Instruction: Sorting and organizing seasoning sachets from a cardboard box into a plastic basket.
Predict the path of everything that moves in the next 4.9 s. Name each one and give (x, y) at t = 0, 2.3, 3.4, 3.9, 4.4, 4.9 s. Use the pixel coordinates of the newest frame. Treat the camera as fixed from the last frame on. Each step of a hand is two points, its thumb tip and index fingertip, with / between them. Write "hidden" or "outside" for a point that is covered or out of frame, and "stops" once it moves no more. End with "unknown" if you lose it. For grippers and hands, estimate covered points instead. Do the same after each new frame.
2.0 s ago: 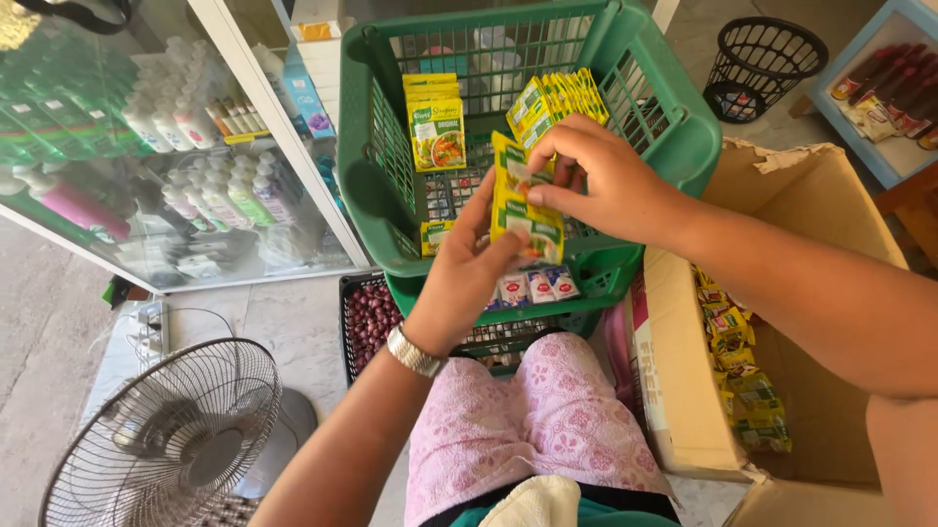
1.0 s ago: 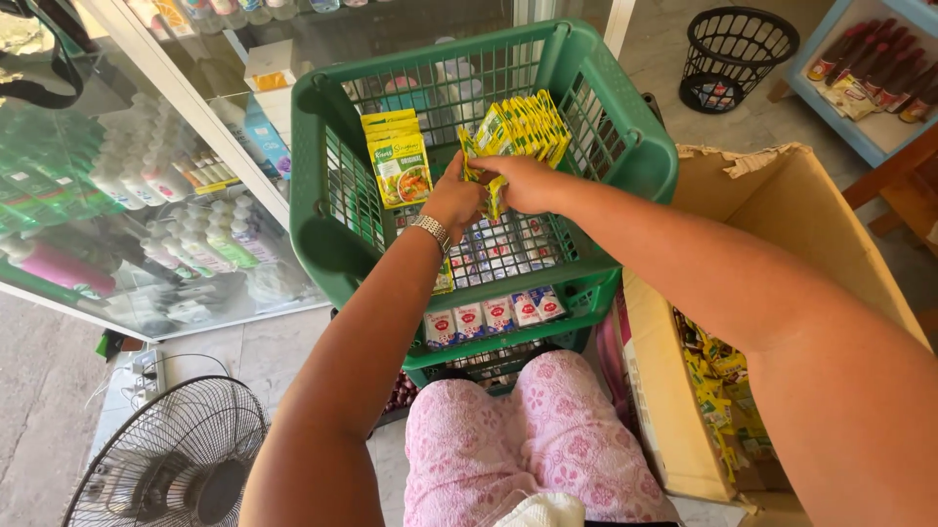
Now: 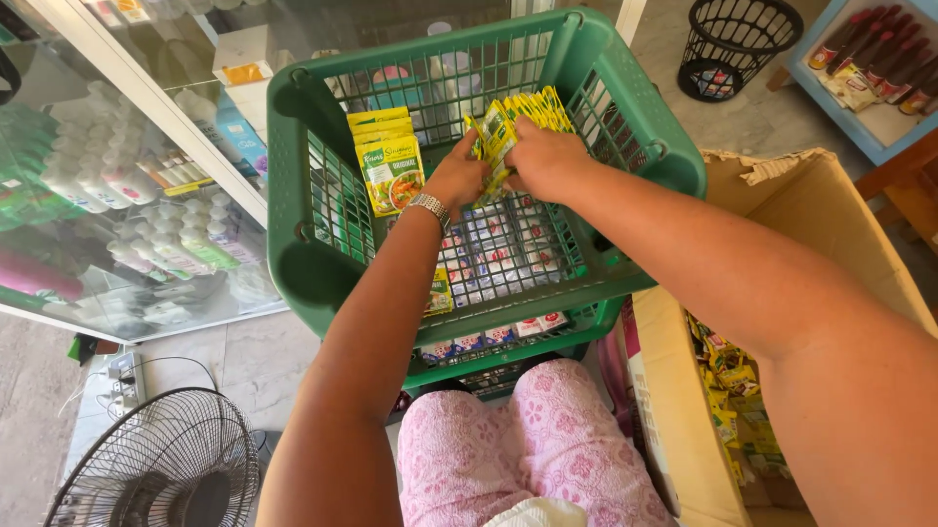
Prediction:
yellow-green seasoning sachet strip: (491, 154) (537, 166) stops
yellow-green seasoning sachet strip: hidden hidden hidden (746, 373) (782, 332) (831, 312)
left hand: (486, 171)/(468, 130) (603, 245)/(625, 183) (750, 385)/(729, 358) (727, 358)/(725, 355) (772, 349)/(785, 320) (801, 357)/(800, 329)

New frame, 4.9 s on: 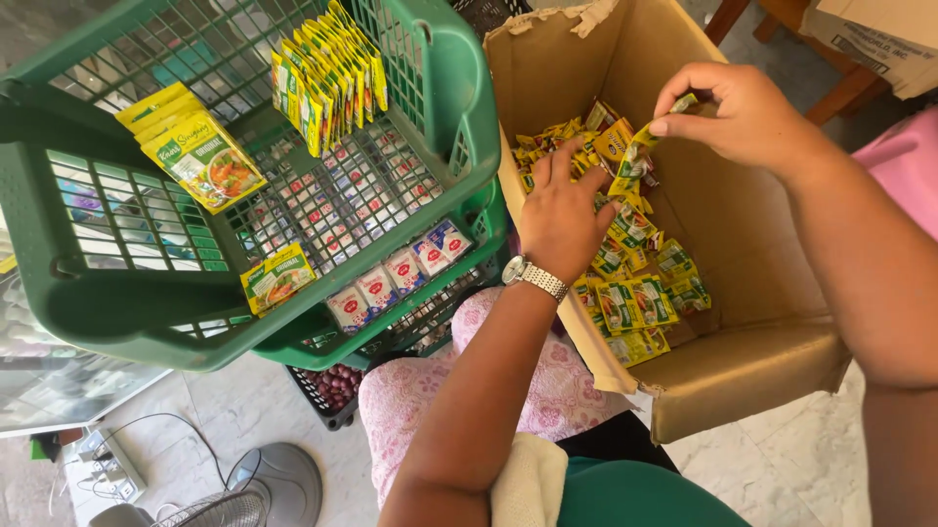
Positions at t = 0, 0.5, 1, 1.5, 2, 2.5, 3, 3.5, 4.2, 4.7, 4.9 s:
yellow-green seasoning sachet strip: (642, 146) (628, 147) (593, 126) (589, 128) (574, 146) (590, 149) (596, 163) (604, 164) (606, 174) (589, 174) (590, 175)
left hand: (618, 203)/(607, 176) (610, 175)/(592, 162) (583, 164)/(563, 152) (572, 162)/(550, 112) (555, 154)/(540, 114) (581, 170)/(569, 130) (579, 167)/(579, 144) (591, 166)/(579, 144) (598, 174)/(575, 159) (574, 158)/(557, 156) (575, 161)/(559, 155)
right hand: (661, 136)/(664, 124) (625, 145)/(627, 87) (624, 150)/(622, 80) (617, 151)/(607, 105) (622, 173)/(600, 102) (622, 152)/(612, 123) (622, 153)/(618, 137) (612, 159)/(617, 150) (614, 159)/(609, 149) (624, 164)/(609, 154) (623, 162)/(606, 149)

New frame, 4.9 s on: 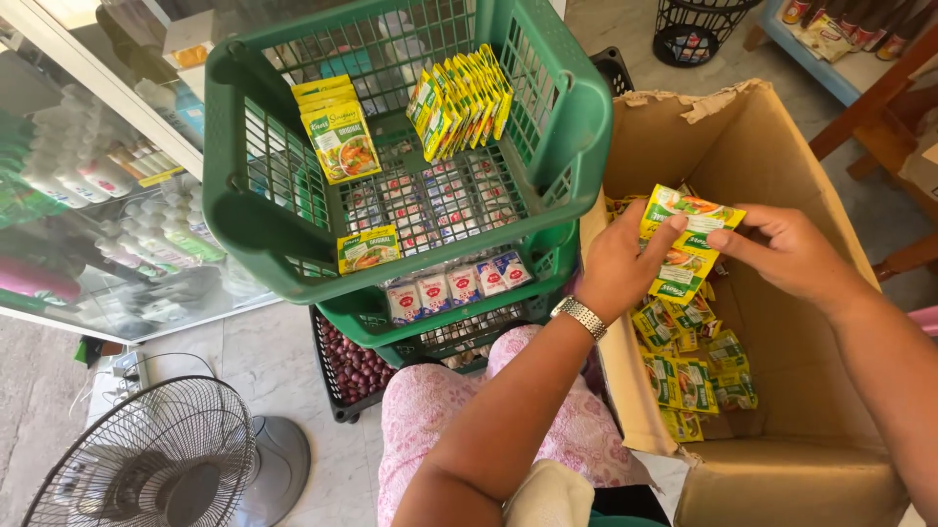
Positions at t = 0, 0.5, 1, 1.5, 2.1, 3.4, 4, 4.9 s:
yellow-green seasoning sachet strip: (684, 242) (678, 222) (673, 249) (682, 234) (681, 265) (626, 240) (534, 263) (407, 121)
left hand: (682, 222)/(663, 216) (667, 222)/(653, 205) (651, 248)/(641, 246) (666, 260)/(647, 228) (665, 264)/(650, 243) (577, 251)/(575, 245) (509, 277)/(500, 262) (427, 146)/(406, 126)
right hand: (716, 239)/(701, 225) (708, 236)/(694, 209) (694, 252)/(678, 211) (704, 237)/(692, 225) (699, 262)/(691, 253) (684, 253)/(678, 229) (568, 279)/(568, 263) (420, 117)/(410, 106)

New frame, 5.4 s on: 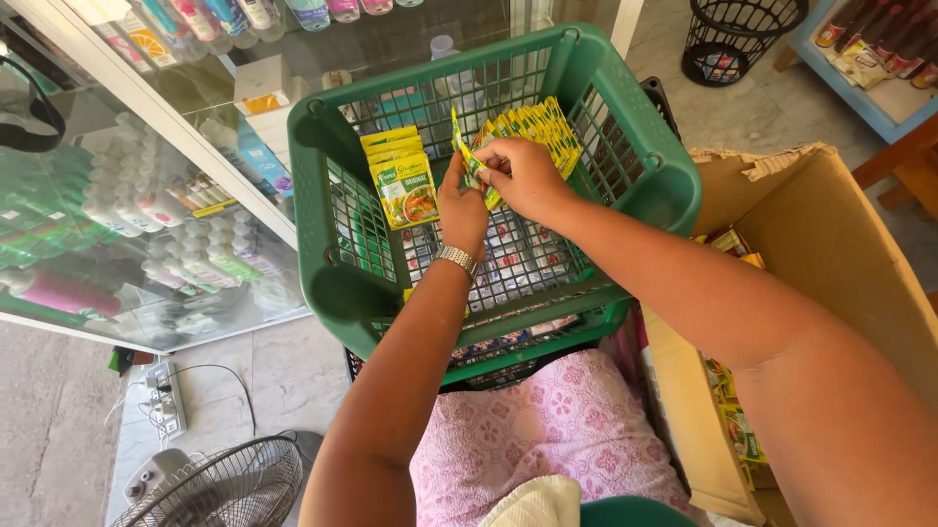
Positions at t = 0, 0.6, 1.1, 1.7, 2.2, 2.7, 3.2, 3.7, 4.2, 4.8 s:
large Knorr Sinigang packet: hidden hidden hidden hidden hidden hidden hidden hidden (731, 374) (763, 307)
left hand: (477, 189)/(460, 152) (487, 190)/(473, 155) (487, 191)/(473, 156) (510, 193)/(504, 144) (750, 346)/(773, 321) (718, 353)/(743, 337) (721, 352)/(738, 337) (718, 350)/(734, 336) (713, 319)/(734, 259) (754, 318)/(744, 305)
right hand: (483, 173)/(477, 157) (498, 184)/(494, 163) (527, 191)/(511, 153) (684, 237)/(671, 199) (730, 346)/(732, 333) (685, 392)/(673, 382) (682, 415)/(657, 396) (693, 412)/(676, 398) (725, 357)/(697, 320) (766, 320)/(751, 308)

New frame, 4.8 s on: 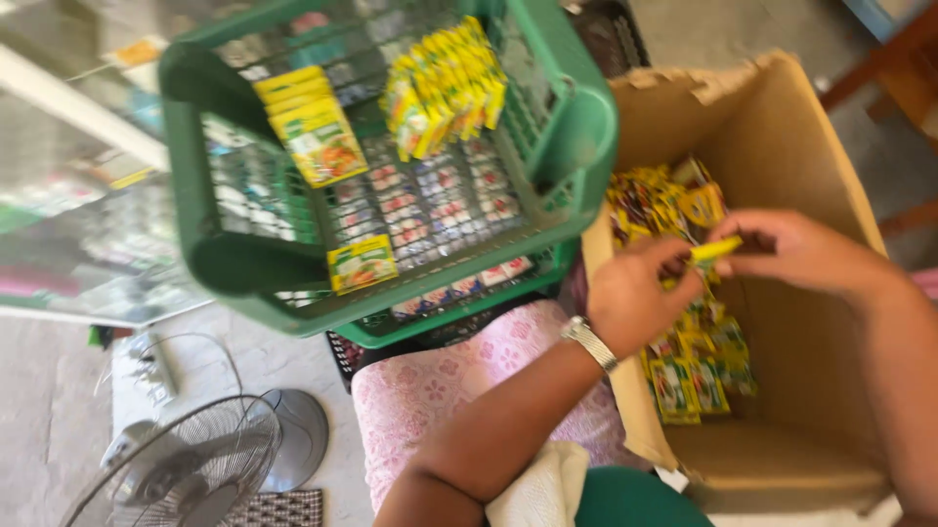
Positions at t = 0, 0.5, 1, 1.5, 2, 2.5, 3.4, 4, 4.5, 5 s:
large Knorr Sinigang packet: (712, 255) (706, 263) (694, 240) (702, 236) (694, 231) (689, 240) (387, 207) (316, 147) (315, 143) (311, 141)
left hand: (695, 272)/(686, 257) (700, 284)/(675, 265) (683, 279)/(661, 257) (672, 270)/(662, 256) (656, 260)/(657, 251) (637, 269)/(631, 252) (370, 238)/(364, 217) (356, 193)/(300, 160) (354, 159)/(299, 160) (346, 150)/(298, 170)
right hand: (721, 266)/(707, 253) (733, 250)/(722, 234) (718, 259)/(698, 225) (720, 257)/(702, 228) (725, 243)/(711, 237) (729, 245)/(735, 243) (447, 208)/(454, 202) (351, 144)/(355, 138) (346, 140)/(351, 135) (341, 138)/(348, 127)

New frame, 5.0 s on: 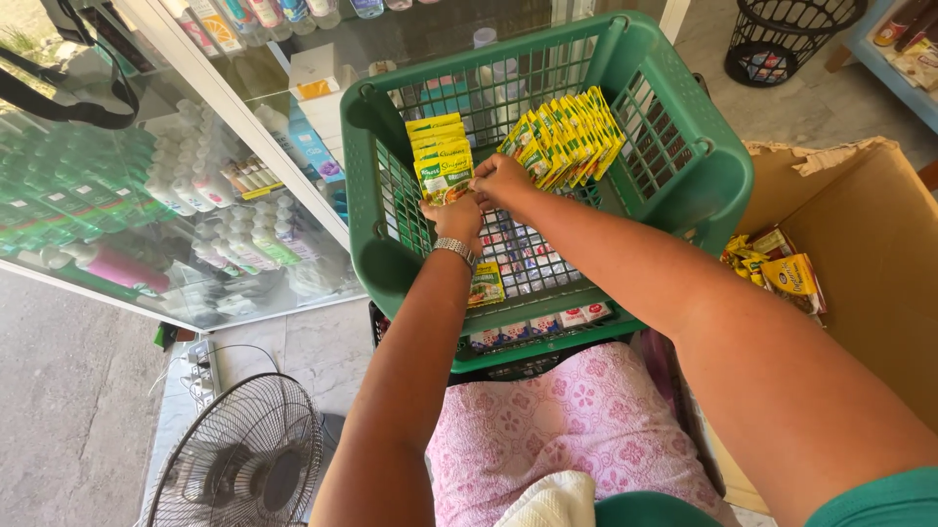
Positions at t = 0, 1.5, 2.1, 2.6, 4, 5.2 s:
yellow-green seasoning sachet strip: hidden hidden hidden hidden (781, 375) (801, 323)
left hand: (475, 193)/(420, 205) (473, 189)/(458, 190) (560, 204)/(551, 176) (804, 363)/(835, 343) (753, 362)/(749, 359) (768, 345)/(786, 308)
right hand: (470, 182)/(477, 174) (481, 189)/(481, 167) (567, 207)/(553, 168) (859, 294)/(838, 261) (788, 359)/(769, 356) (806, 313)/(794, 309)

